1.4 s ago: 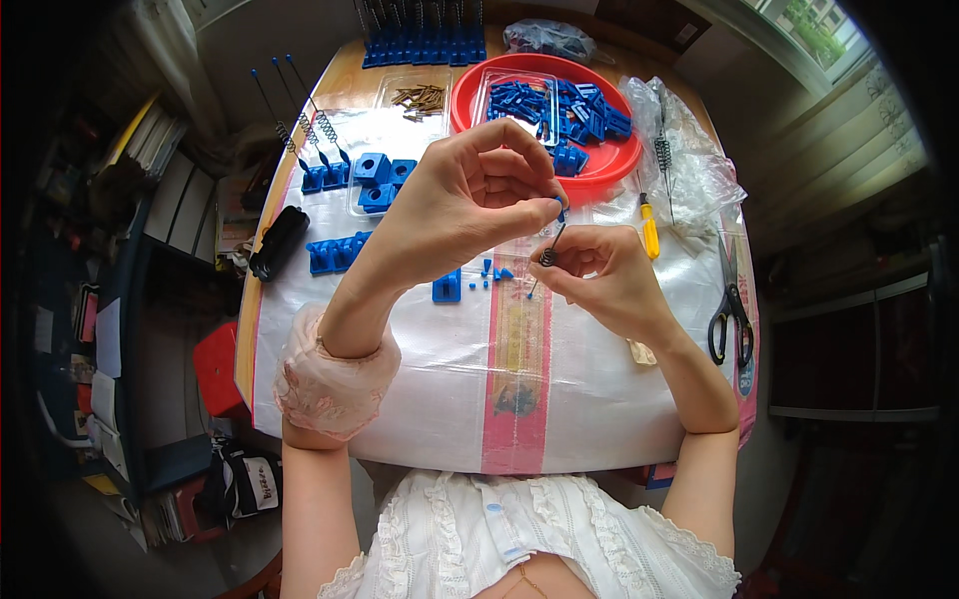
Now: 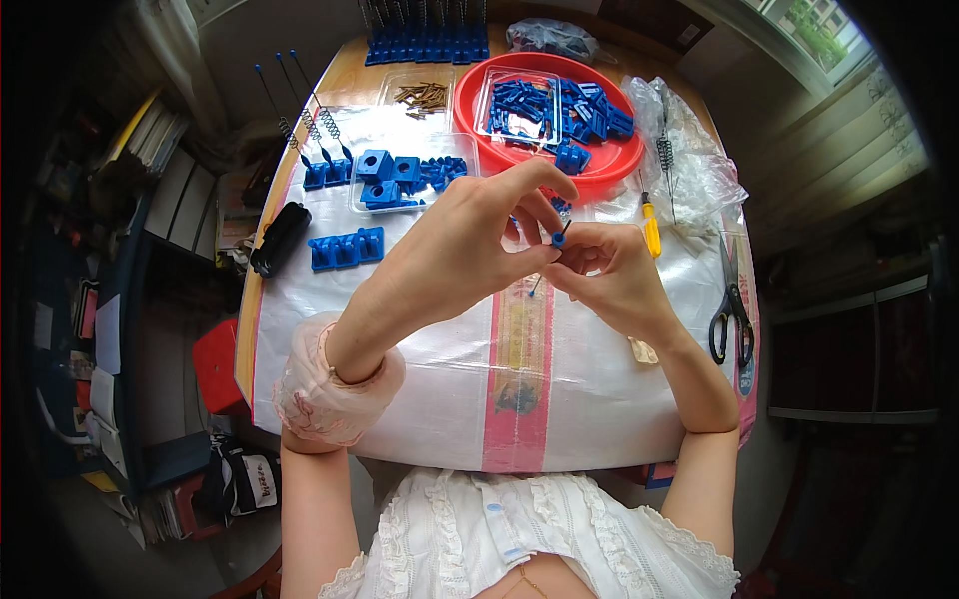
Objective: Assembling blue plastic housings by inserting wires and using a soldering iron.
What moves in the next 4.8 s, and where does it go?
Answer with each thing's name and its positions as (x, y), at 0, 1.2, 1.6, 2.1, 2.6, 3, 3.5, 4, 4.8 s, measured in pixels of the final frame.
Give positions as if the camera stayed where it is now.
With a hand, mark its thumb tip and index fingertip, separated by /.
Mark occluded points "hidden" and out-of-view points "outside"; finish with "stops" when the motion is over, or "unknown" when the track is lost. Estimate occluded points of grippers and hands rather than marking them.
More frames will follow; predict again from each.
left hand: (552, 254)/(570, 197) (523, 339)/(477, 358) (517, 325)/(484, 348) (520, 331)/(484, 351) (516, 323)/(479, 342) stops

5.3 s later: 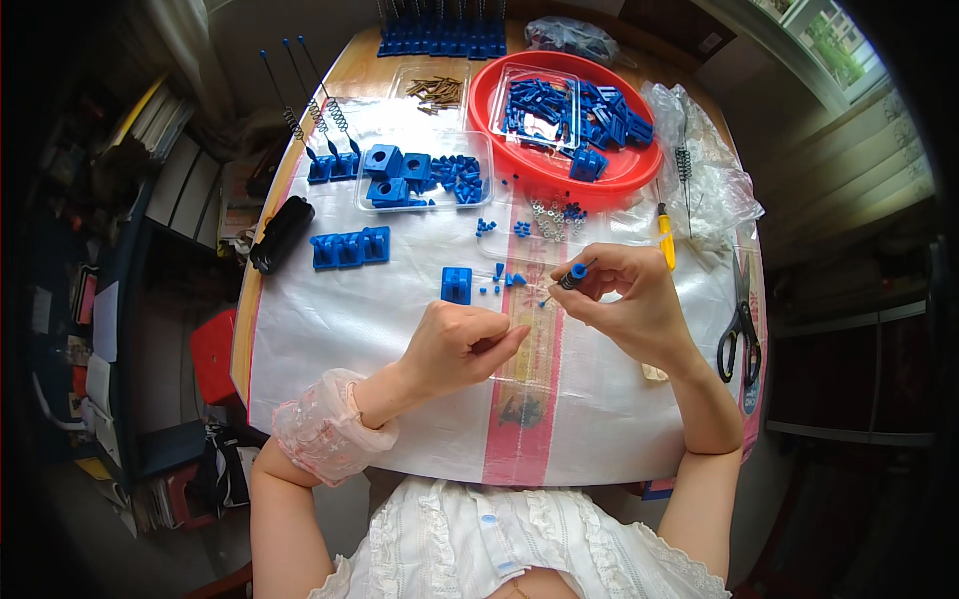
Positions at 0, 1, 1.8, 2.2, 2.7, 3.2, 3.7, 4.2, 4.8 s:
coiled black wire with blue cone and tip: (568, 280) (572, 274) (569, 275) (570, 276) (567, 280) (568, 281) (641, 252) (642, 303) (653, 307)
black glasses case: (282, 234) (283, 224) (261, 283) stops
row of three blue housings: (351, 247) (351, 247) (370, 242) (404, 236) stops
left hand: (523, 329)/(478, 351) (302, 218)/(299, 201) (325, 218)/(332, 206) (347, 206)/(342, 194) (359, 229)/(340, 190) (532, 303)/(537, 276) (543, 326)/(551, 315) (540, 328)/(547, 325) (543, 339)/(548, 332)
right hand: (553, 295)/(557, 286) (557, 288)/(562, 282) (555, 289)/(558, 282) (555, 291)/(558, 283) (555, 296)/(558, 288) (558, 293)/(563, 284) (651, 244)/(643, 232) (653, 297)/(644, 278) (604, 313)/(582, 314)

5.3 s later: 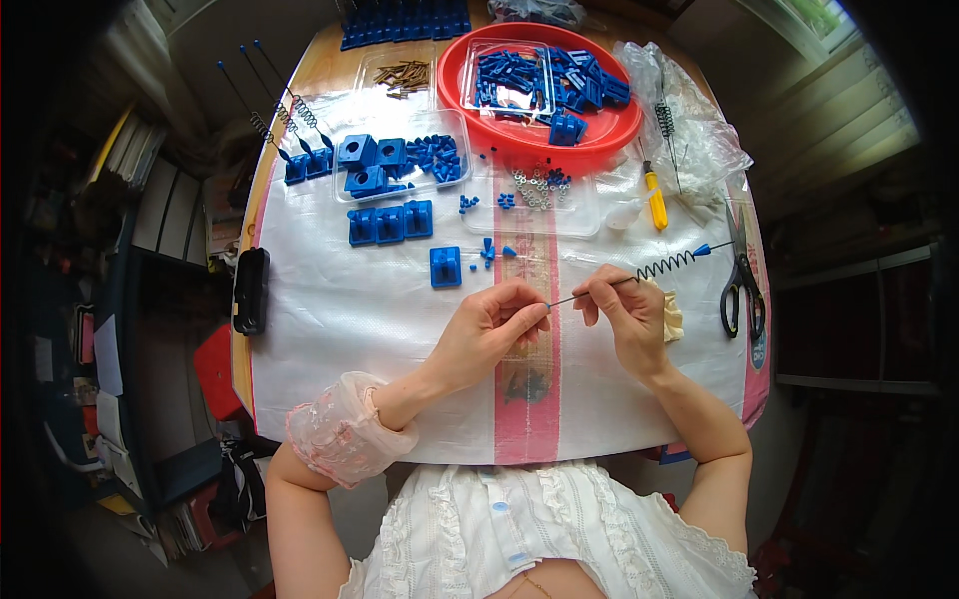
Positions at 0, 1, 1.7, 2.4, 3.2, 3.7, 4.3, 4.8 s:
coiled black wire with blue cone and tip: (647, 271) (652, 272) (569, 321) (540, 322) (555, 309) (553, 241) (558, 308) (560, 312)
crumpled beige cloth: (673, 317) (673, 317) (673, 317) (673, 317) (662, 293) (484, 368) (663, 283) (667, 318)
left hand: (542, 309)/(548, 311) (547, 315)/(553, 317) (516, 282)/(525, 256) (472, 316)/(480, 301) (484, 309)/(494, 295) (473, 271)/(482, 247) (493, 308)/(500, 297) (498, 316)/(504, 303)
right hand: (593, 285)/(575, 293) (597, 285)/(582, 301) (582, 347)/(595, 348) (655, 301)/(654, 289) (681, 299)/(680, 287) (513, 379)/(514, 371) (671, 280)/(675, 271) (617, 230)/(624, 204)

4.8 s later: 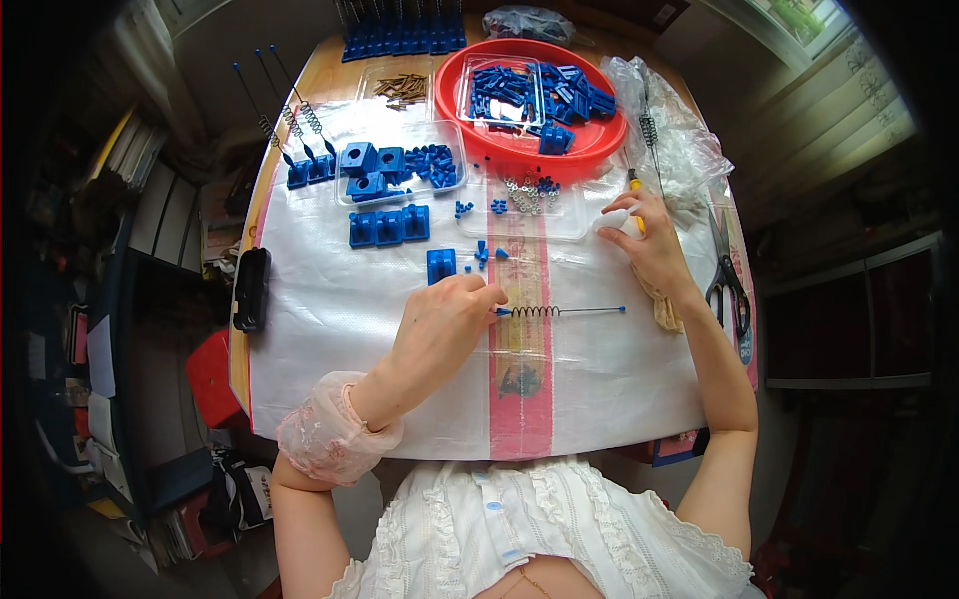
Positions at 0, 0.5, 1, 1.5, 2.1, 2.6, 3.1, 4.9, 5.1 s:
small white glue bottle: (611, 220) (648, 235) (634, 244) (616, 257) (615, 259) (617, 265) (609, 271) stops
left hand: (491, 315)/(496, 302) (404, 265)/(399, 237) (444, 287)/(439, 249) (449, 286)/(442, 251) (446, 302)/(438, 256) (445, 295)/(438, 262) (445, 293)/(443, 259) unknown
right hand: (603, 234)/(609, 209) (635, 245)/(634, 231) (650, 241)/(624, 227) (623, 254)/(619, 246) (621, 255)/(620, 251) (615, 261)/(620, 261) (602, 268)/(606, 270) (601, 274)/(612, 271) unknown

